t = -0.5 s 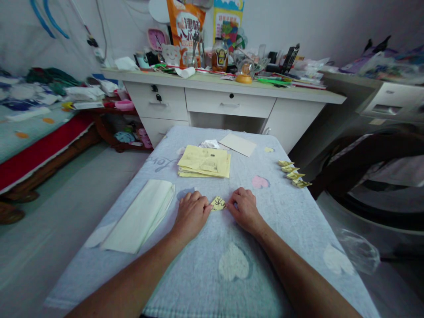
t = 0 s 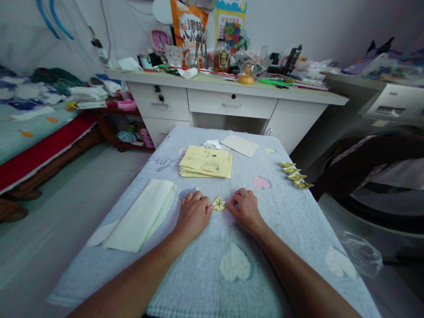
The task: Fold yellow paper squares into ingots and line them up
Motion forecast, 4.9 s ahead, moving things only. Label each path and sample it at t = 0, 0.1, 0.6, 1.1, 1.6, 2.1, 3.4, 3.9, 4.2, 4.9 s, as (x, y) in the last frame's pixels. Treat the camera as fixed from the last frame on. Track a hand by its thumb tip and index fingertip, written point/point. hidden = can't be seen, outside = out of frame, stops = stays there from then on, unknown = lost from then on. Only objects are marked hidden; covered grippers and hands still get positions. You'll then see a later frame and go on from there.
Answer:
left hand: (211, 207)/(208, 210) (211, 207)/(208, 210) (216, 211)/(225, 208) (215, 213)/(225, 210) (222, 207)/(221, 207) (217, 208)/(212, 201) (217, 208)/(210, 204) (211, 208)/(218, 194) (216, 212)/(226, 204) (219, 212)/(224, 203)
right hand: (228, 204)/(231, 208) (228, 204)/(231, 208) (228, 204)/(232, 207) (231, 203)/(231, 203) (226, 204)/(227, 205) (223, 205)/(228, 206) (225, 205)/(229, 202) (236, 206)/(238, 199) (232, 210)/(231, 203) (229, 205)/(229, 205)

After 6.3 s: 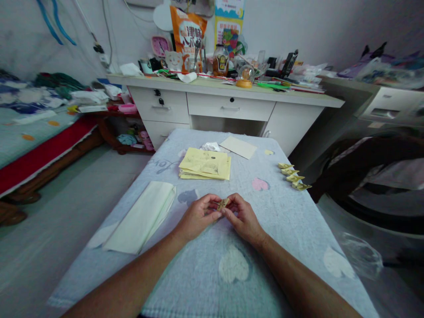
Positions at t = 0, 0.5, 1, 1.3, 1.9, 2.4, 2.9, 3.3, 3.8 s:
left hand: (222, 214)/(222, 203) (222, 213)/(221, 202) (222, 212)/(221, 202) (222, 212)/(220, 202) (219, 208)/(220, 201) (217, 214)/(221, 194) (214, 209)/(219, 190) (217, 212)/(217, 204) (221, 206)/(218, 208)

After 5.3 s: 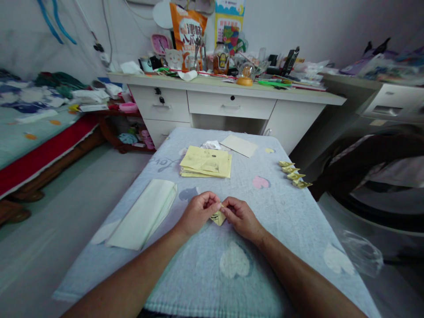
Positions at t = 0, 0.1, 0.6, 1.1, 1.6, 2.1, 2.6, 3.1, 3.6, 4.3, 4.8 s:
small folded yellow printed paper: (219, 216) (218, 216) (217, 212) (220, 205) (221, 203) (225, 204) (223, 206) stops
left hand: (222, 204)/(218, 207) (221, 203)/(216, 208) (219, 199)/(214, 204) (221, 200)/(219, 203) (220, 202)/(218, 201) (219, 207)/(221, 201) (215, 207)/(220, 209) (217, 217)/(221, 211) (219, 211)/(220, 213) (216, 207)/(216, 209) (215, 206)/(214, 209)
right hand: (221, 208)/(222, 214) (221, 209)/(220, 213) (222, 207)/(225, 215) (219, 209)/(220, 215) (226, 202)/(228, 205) (230, 206)/(228, 208) (230, 209)/(224, 208) (224, 218)/(222, 208) (228, 212)/(225, 210) (228, 208)/(227, 208) (228, 205)/(228, 208)

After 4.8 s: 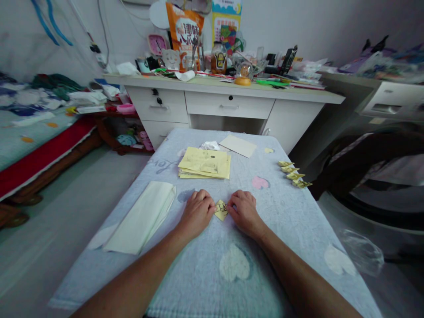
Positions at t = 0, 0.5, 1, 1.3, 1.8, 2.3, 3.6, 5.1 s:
left hand: (215, 207)/(214, 210) (216, 210)/(217, 207) (218, 207)/(216, 209) (217, 206)/(214, 210) (216, 206)/(213, 209) (213, 201)/(219, 201) (217, 206)/(223, 203) (222, 205)/(218, 206)
right hand: (227, 206)/(228, 209) (227, 206)/(228, 208) (226, 206)/(226, 208) (226, 206)/(227, 207) (225, 205)/(228, 207) (225, 204)/(228, 206) (231, 204)/(233, 197) (222, 205)/(225, 208)

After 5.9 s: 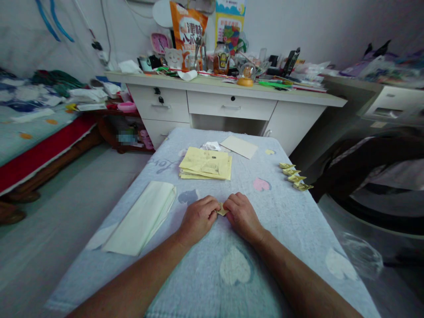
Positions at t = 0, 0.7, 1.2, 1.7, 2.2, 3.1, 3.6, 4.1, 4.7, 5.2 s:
right hand: (229, 209)/(224, 212) (226, 213)/(226, 213) (227, 211)/(227, 212) (228, 211)/(228, 212) (223, 214)/(221, 215) (220, 214)/(219, 216) (225, 208)/(225, 212) (225, 211)/(226, 213) (219, 212)/(220, 214) (226, 212)/(228, 213)

